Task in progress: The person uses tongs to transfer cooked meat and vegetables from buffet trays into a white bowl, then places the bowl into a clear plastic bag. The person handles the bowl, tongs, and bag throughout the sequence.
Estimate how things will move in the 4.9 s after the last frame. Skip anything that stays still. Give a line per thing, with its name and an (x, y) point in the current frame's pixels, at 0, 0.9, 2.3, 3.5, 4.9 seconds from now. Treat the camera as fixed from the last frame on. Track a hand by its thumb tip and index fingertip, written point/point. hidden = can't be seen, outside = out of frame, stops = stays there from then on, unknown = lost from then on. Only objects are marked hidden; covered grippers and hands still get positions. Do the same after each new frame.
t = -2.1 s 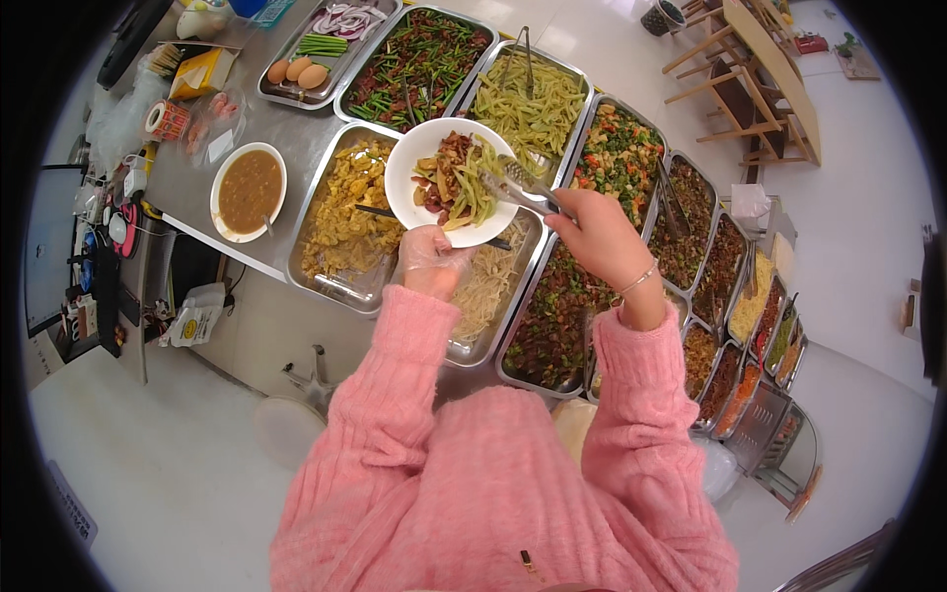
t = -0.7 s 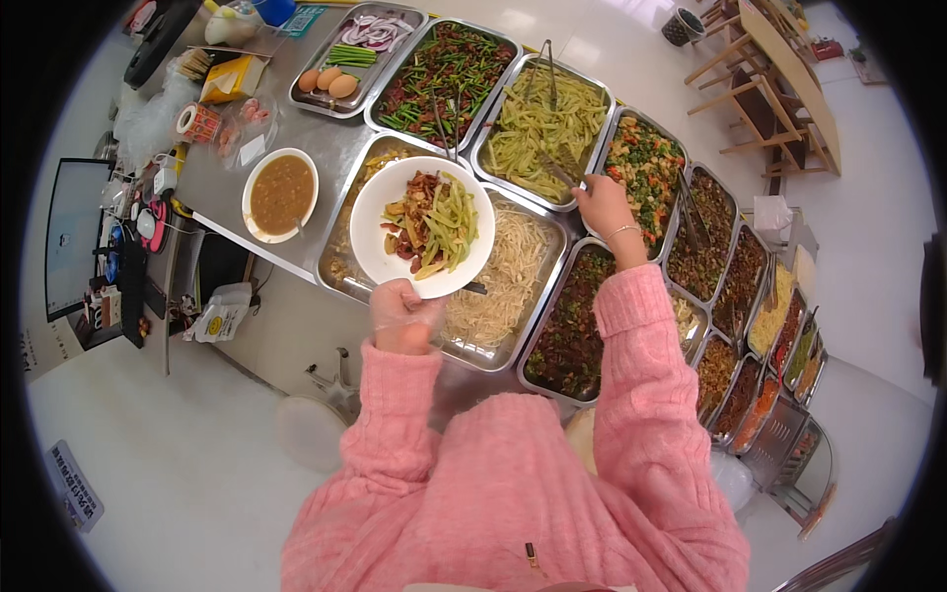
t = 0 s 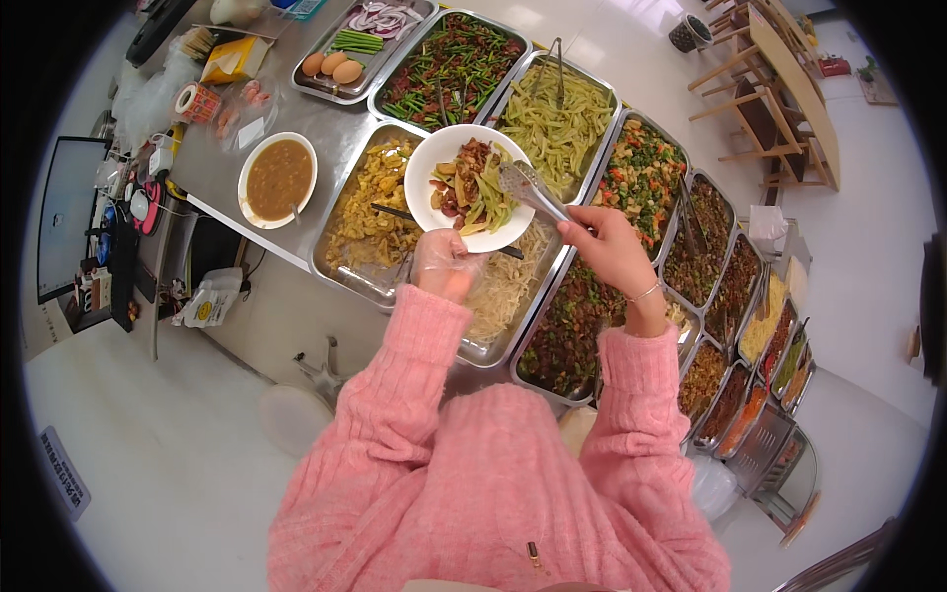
white bowl of meat and vegetables: (469, 188) (411, 363) (181, 343) (188, 189) (203, 154)
metal tongs: (536, 194) (568, 170) (568, 170) hidden hidden
pair of black chopsticks: (402, 215) (453, 391) (242, 370) (234, 138) (252, 163)
left hand: (461, 251)/(458, 199) (391, 400)/(401, 332) (208, 369)/(214, 334) (201, 229)/(216, 218) (213, 188)/(231, 188)
right hand: (571, 220)/(568, 221) (648, 542)/(671, 536) (276, 362)/(273, 350) (235, 197)/(243, 188) (250, 228)/(261, 220)

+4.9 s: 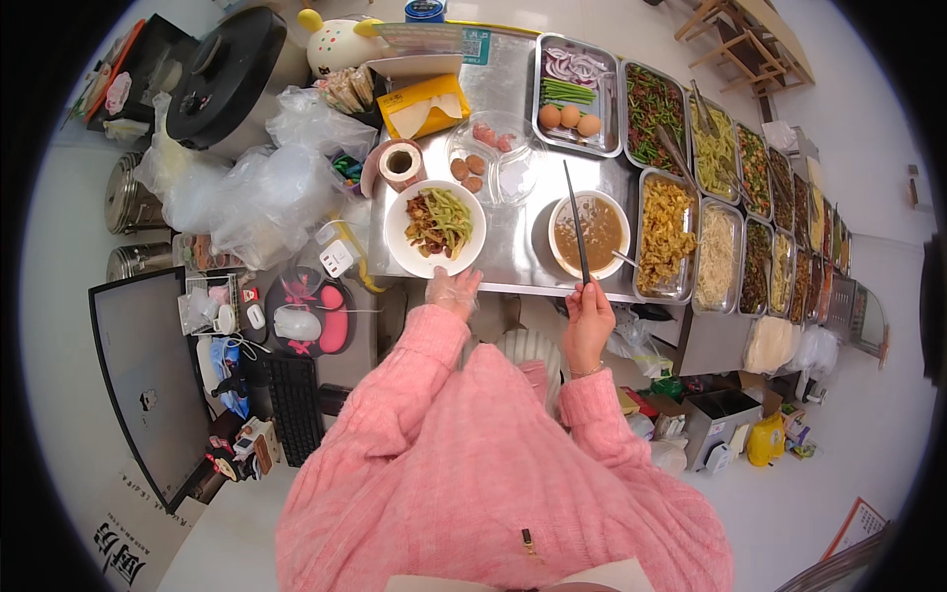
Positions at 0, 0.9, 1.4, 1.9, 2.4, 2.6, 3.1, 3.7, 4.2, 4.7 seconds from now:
white bowl of meat and vegetables: (435, 229) (302, 102) stops
pair of black chopsticks: (577, 225) (616, 232) (592, 239) (442, 219) (437, 228) (435, 238) stops
round clear divided container with snacks: (491, 160) (504, 161) (534, 150) (511, 213) (526, 254) (551, 292) (681, 423) (696, 416) (684, 402) (681, 400)
left hand: (433, 266)/(449, 259) (511, 198)/(506, 201) (514, 198)/(518, 195) (472, 268)/(478, 271) (475, 307)/(477, 312) (496, 322)/(492, 328) (652, 417)/(651, 407) (683, 420)/(687, 398) (675, 407)/(672, 382) (670, 405)/(669, 384)
right hand: (591, 284)/(586, 274) (621, 304)/(615, 290) (585, 296)/(582, 285) (459, 287)/(460, 280) (457, 301)/(457, 290) (582, 331)/(554, 308) (675, 455)/(675, 438) (667, 435)/(666, 431) (664, 438)/(663, 435) (679, 440)/(680, 436)

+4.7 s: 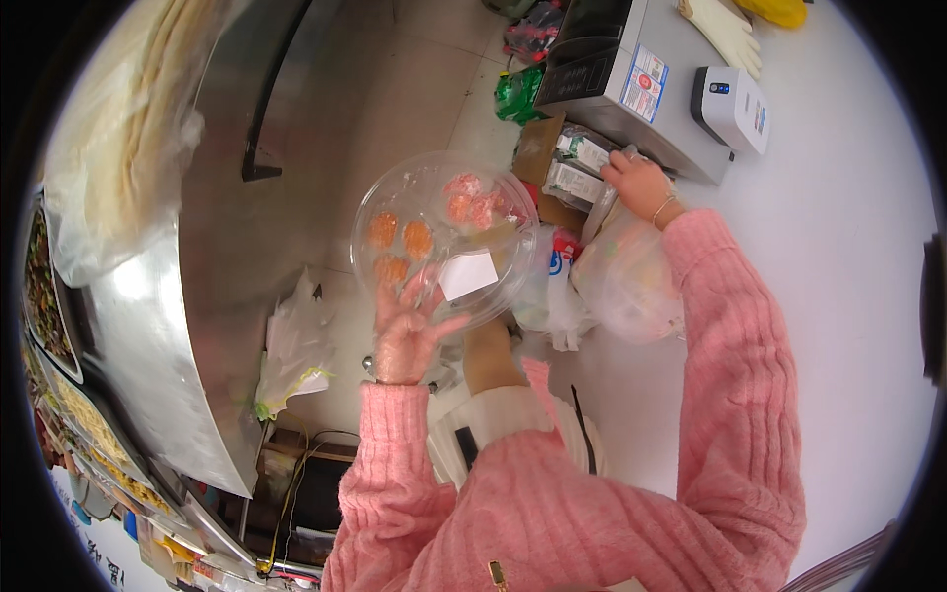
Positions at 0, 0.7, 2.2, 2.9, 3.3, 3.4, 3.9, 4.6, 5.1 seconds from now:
round clear divided container with snacks: (445, 241) (361, 472) (162, 412) stops
round clear lid with sticker: hidden hidden (479, 500) (414, 458) (423, 468) (412, 468) (423, 498) (411, 511) (164, 500)
clear plastic bag: (607, 204) (612, 161) (453, 469) (410, 440) (425, 445) (418, 439) (407, 475) (407, 492) (341, 533)
left hand: (420, 321)/(393, 262) (363, 532)/(318, 500) (455, 541)/(414, 502) (378, 463)/(350, 434) (368, 445)/(357, 433) (345, 450)/(346, 438) (359, 493)/(366, 473) (376, 499)/(369, 490) (309, 550)/(299, 540)
right hand: (619, 178)/(611, 172) (631, 148)/(626, 142) (570, 472)/(569, 441) (407, 437)/(404, 429) (420, 442)/(426, 430) (454, 413)/(451, 411) (410, 490)/(403, 489) (413, 519)/(389, 530) (413, 488)/(380, 519)

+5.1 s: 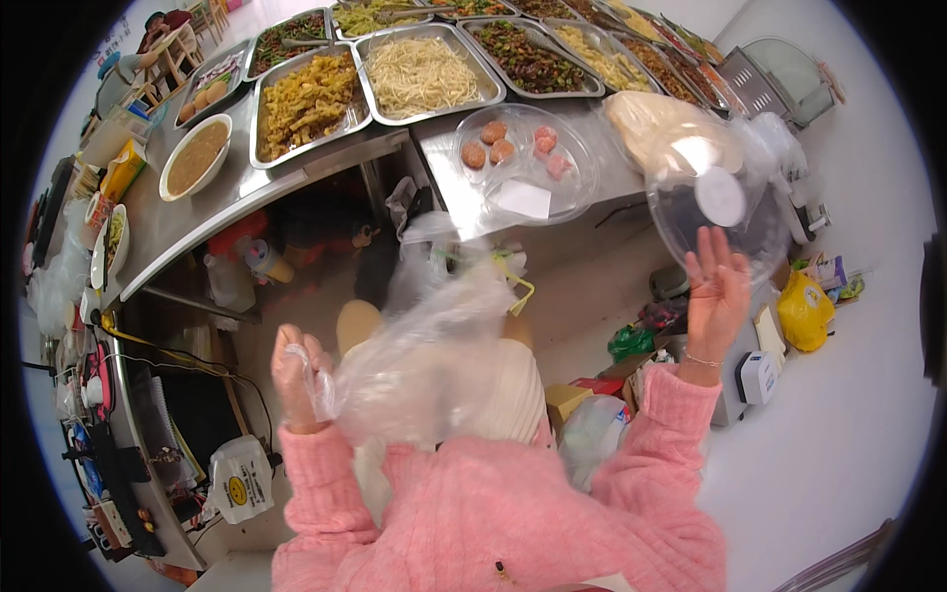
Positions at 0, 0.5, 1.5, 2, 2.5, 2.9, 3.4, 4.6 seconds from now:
round clear divided container with snacks: (525, 163) (525, 163) (520, 180) (522, 186) (524, 176) (539, 177) (555, 245) (323, 362)
round clear lid with sticker: (718, 200) (534, 143) (527, 156) (528, 164) (529, 157) (542, 161) (582, 227) (344, 378)
clear plastic bag: (422, 363) (384, 240) (421, 243) (427, 247) (427, 238) (423, 283) (388, 353) (315, 454)
left hand: (305, 347)/(311, 331) (433, 122)/(425, 161) (470, 138)/(461, 137) (456, 144)/(460, 161) (499, 195)/(455, 140) (463, 197)/(426, 150) (346, 398)/(346, 371) (290, 490)/(284, 471)
right hand: (718, 264)/(731, 245) (557, 194)/(545, 151) (544, 159)/(571, 120) (539, 167)/(565, 126) (570, 168)/(589, 138) (581, 169)/(610, 171) (609, 270)/(586, 260) (369, 337)/(327, 286)

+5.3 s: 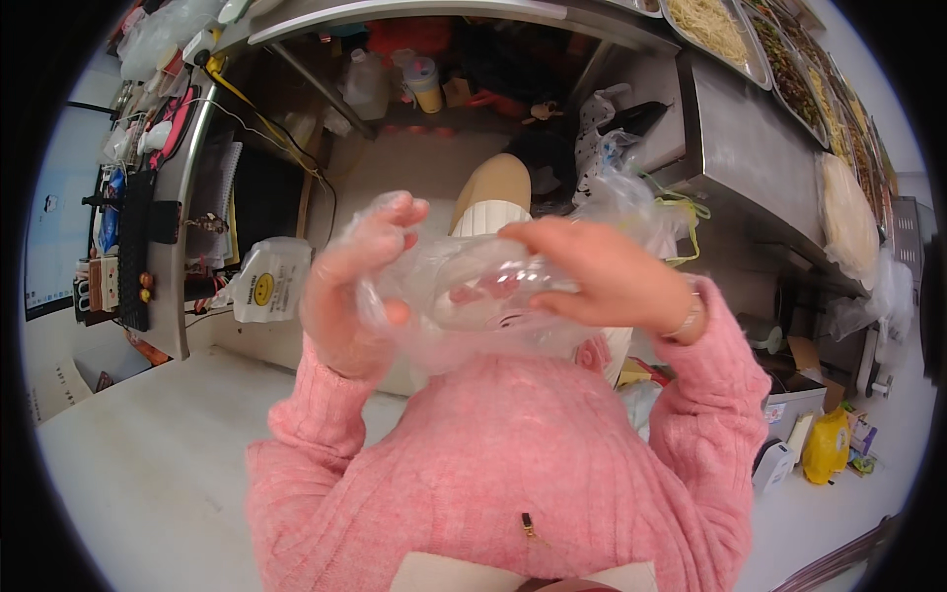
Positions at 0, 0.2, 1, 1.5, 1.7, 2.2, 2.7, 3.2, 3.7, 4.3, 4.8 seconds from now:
round clear divided container with snacks: (488, 284) (475, 284) (250, 265) hidden hidden hidden (264, 234) hidden hidden hidden (286, 234)
round clear lid with sticker: (511, 311) (495, 327) hidden hidden hidden hidden hidden hidden hidden hidden hidden
clear plastic bag: (466, 296) (426, 282) (234, 238) (154, 247) (162, 228) (230, 241) (266, 220) (248, 221) (230, 235) (260, 253) (286, 245)
left hand: (407, 321)/(383, 234) (278, 303)/(268, 209) (115, 205)/(110, 198) (143, 262)/(122, 252) (161, 251)/(141, 219) (247, 231)/(251, 232) (163, 229)/(154, 231) (219, 216)/(236, 196) (204, 244)/(230, 262) (248, 233)/(259, 208) (274, 253)/(284, 228)
right hand: (542, 305)/(517, 241) (535, 298)/(558, 249) (465, 237)/(464, 200) (175, 260)/(185, 235) (185, 246)/(179, 226) (225, 234)/(196, 238) (286, 174)/(272, 164) (277, 208)/(265, 207) (265, 239)/(239, 247) (281, 238)/(277, 226) (316, 254)/(319, 256)

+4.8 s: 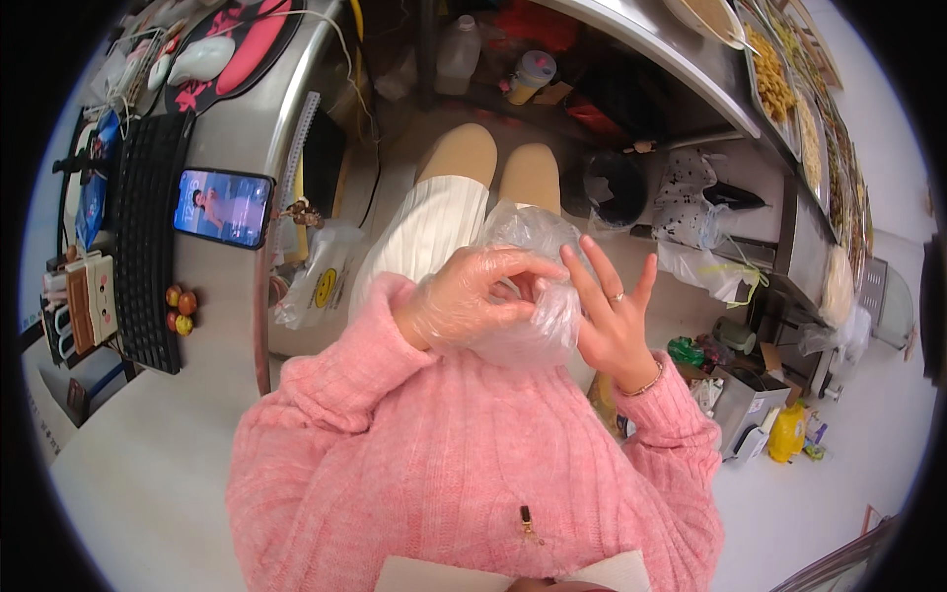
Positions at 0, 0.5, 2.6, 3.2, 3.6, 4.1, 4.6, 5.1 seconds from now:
round clear divided container with snacks: (524, 274) (550, 273) (508, 253) hidden hidden hidden hidden hidden
clear plastic bag: (527, 289) (555, 291) (509, 250) (532, 276) (553, 257) (542, 255) (550, 256) (562, 286)
left hand: (522, 300)/(556, 278) (565, 301)/(588, 276) (433, 161)/(465, 185) (588, 230)/(586, 265) (546, 228)/(537, 212) (546, 291)/(552, 254) (563, 284)/(571, 269) (564, 285)/(567, 280)
right hand: (568, 305)/(570, 306) (592, 311)/(592, 312) (593, 206)/(551, 208) (612, 258)/(572, 246) (564, 268)/(556, 263) (581, 279)/(558, 271) (584, 273)/(589, 256) (581, 314)/(588, 304)

